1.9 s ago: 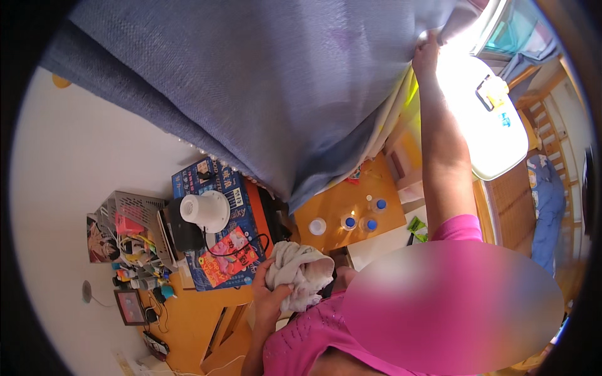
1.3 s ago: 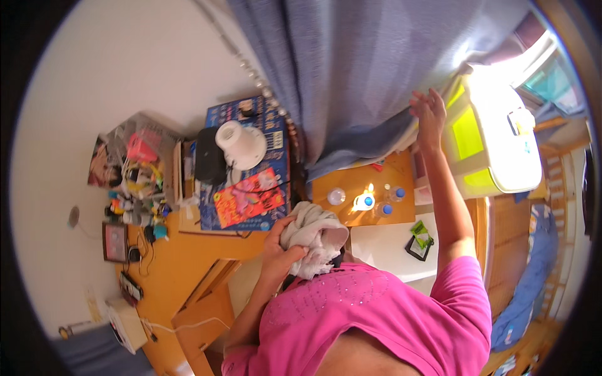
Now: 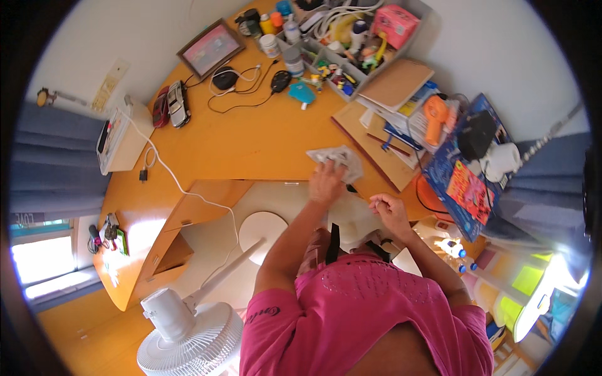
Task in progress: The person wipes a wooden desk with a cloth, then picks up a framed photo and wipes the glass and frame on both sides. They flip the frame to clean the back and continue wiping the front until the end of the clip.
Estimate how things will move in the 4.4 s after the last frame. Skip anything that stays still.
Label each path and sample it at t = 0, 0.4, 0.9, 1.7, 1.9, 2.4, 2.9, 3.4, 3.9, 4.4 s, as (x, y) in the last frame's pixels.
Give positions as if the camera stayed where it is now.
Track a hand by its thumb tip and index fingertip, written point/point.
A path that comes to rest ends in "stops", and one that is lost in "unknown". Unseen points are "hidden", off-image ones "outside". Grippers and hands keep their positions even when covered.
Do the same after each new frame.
white cleaning cloth: (338, 162) (215, 150) (288, 132) (255, 105) (267, 142) (193, 145) (283, 151) (221, 146) (303, 134) (301, 122)
left hand: (335, 184)/(339, 170) (227, 157)/(219, 149) (293, 144)/(296, 132) (269, 117)/(268, 104) (274, 157)/(276, 144) (206, 150)/(199, 142) (285, 165)/(287, 153) (239, 155)/(232, 144) (315, 144)/(317, 133) (313, 139)/(315, 126)
right hand: (375, 205)/(369, 201) (337, 153)/(335, 146) stops

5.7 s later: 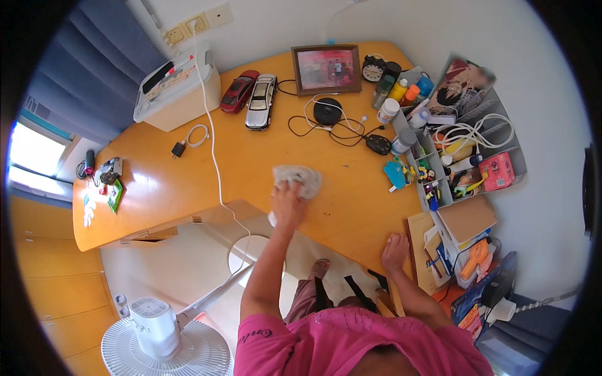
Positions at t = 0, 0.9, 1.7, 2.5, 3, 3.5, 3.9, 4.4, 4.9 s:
white cleaning cloth: (295, 182) (323, 191) (285, 176) (344, 201) (337, 213) (340, 217) stops
wooden framed photo: (326, 69) (326, 69) (326, 69) (326, 69) (326, 69) (327, 72) (327, 74) (324, 53) (274, 74)
left hand: (302, 200)/(303, 186) (327, 206)/(329, 194) (299, 191)/(294, 177) (354, 223)/(356, 207) (303, 128)/(305, 129) (299, 81)/(290, 77) (303, 82)/(302, 76) (293, 74)/(291, 66) (248, 114)/(244, 104)
right hand: (390, 240)/(392, 240) (393, 242)/(395, 241) (394, 244)/(395, 243) (386, 237)/(390, 235) (343, 211)/(345, 199) (348, 216)/(349, 206) (346, 219)/(347, 208) (348, 219)/(348, 209) (349, 215)/(350, 204)

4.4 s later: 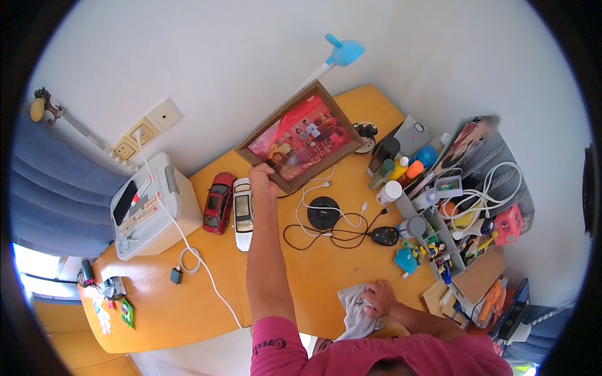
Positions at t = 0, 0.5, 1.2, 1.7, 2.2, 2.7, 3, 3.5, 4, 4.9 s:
white cleaning cloth: (358, 310) (357, 309) hidden hidden outside outside outside outside outside (94, 360)
wooden framed photo: (300, 137) (254, 217) outside outside hidden outside outside outside outside (93, 364)
left hand: (270, 170)/(265, 159) (239, 258)/(229, 244) outside outside unknown
right hand: (365, 310)/(363, 299) (365, 305)/(364, 294) (365, 302)/(368, 282) (367, 307)/(369, 286) outside/(331, 375) outside outside outside outside (95, 360)/(92, 355)

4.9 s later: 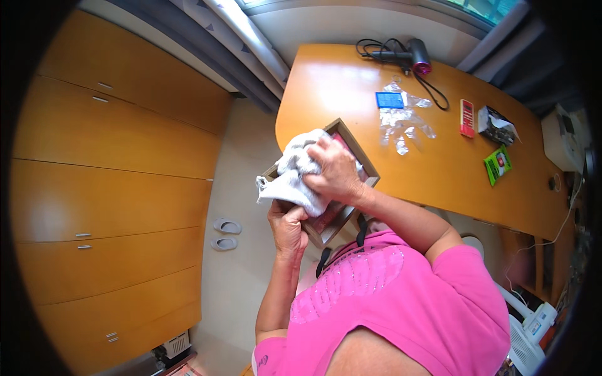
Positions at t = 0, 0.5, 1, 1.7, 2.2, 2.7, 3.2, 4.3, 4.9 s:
white cleaning cloth: (299, 171) (292, 106) (339, 61) (374, 94) (332, 119) (344, 109) (335, 130) (359, 88) (360, 88)
wooden framed photo: (322, 183) (283, 142) (263, 101) stops
left hand: (306, 209)/(294, 187) (263, 162)/(260, 138) (237, 120)/(240, 102) (232, 128)/(230, 109) (230, 132)/(228, 111) (231, 134)/(230, 113) stops
right hand: (311, 172)/(314, 156) (294, 105)/(305, 94) (359, 46)/(359, 47) (394, 90)/(382, 82) (341, 103)/(336, 101) (355, 85)/(349, 84) (346, 91)/(348, 92) (379, 73)/(369, 62) (378, 76)/(372, 64)

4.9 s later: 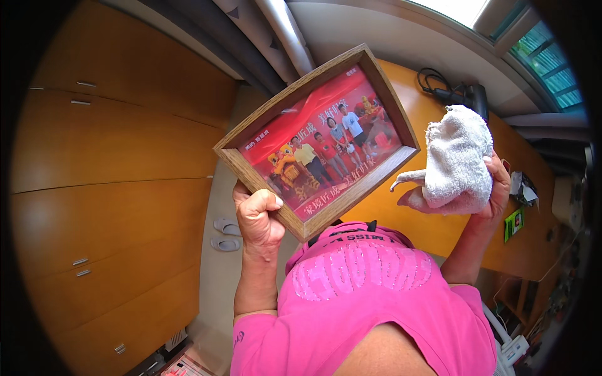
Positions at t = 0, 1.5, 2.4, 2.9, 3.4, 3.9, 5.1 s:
white cleaning cloth: (453, 162) (442, 163) (443, 166) (442, 169) (443, 169) (444, 169) (410, 171)
left hand: (273, 197)/(263, 164) (271, 199)/(263, 160) (270, 199)/(262, 162) (269, 201)/(261, 168) (273, 199)/(263, 164) (271, 203)/(262, 165) (281, 181)/(268, 153)
right hand: (484, 163)/(474, 134) (469, 158)/(458, 132) (469, 160)/(459, 134) (469, 163)/(458, 137) (471, 161)/(459, 135) (470, 162)/(460, 136) (435, 149)/(424, 130)

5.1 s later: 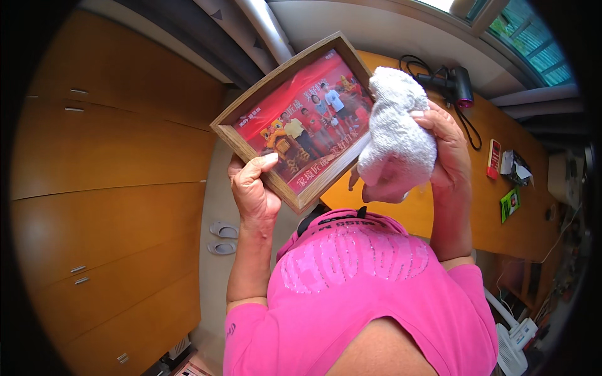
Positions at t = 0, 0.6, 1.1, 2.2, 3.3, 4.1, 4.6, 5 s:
white cleaning cloth: (395, 136) (290, 127) (306, 160) (344, 128) (370, 142) (407, 126) (297, 127) (318, 105)
wooden framed photo: (301, 122) (299, 127) (300, 120) (307, 127) (308, 136) (310, 136) (321, 132) (320, 136)
left hand: (272, 158)/(259, 133) (259, 145)/(258, 131) (273, 150)/(261, 132) (277, 173)/(269, 145) (285, 178)/(278, 148) (279, 177)/(273, 148) (287, 181)/(279, 146) (285, 182)/(278, 143)
right hand: (416, 113)/(404, 98) (290, 170)/(273, 153) (322, 190)/(313, 187) (354, 170)/(337, 151) (376, 130)/(372, 114) (442, 97)/(423, 80) (307, 184)/(283, 154) (326, 142)/(310, 116)

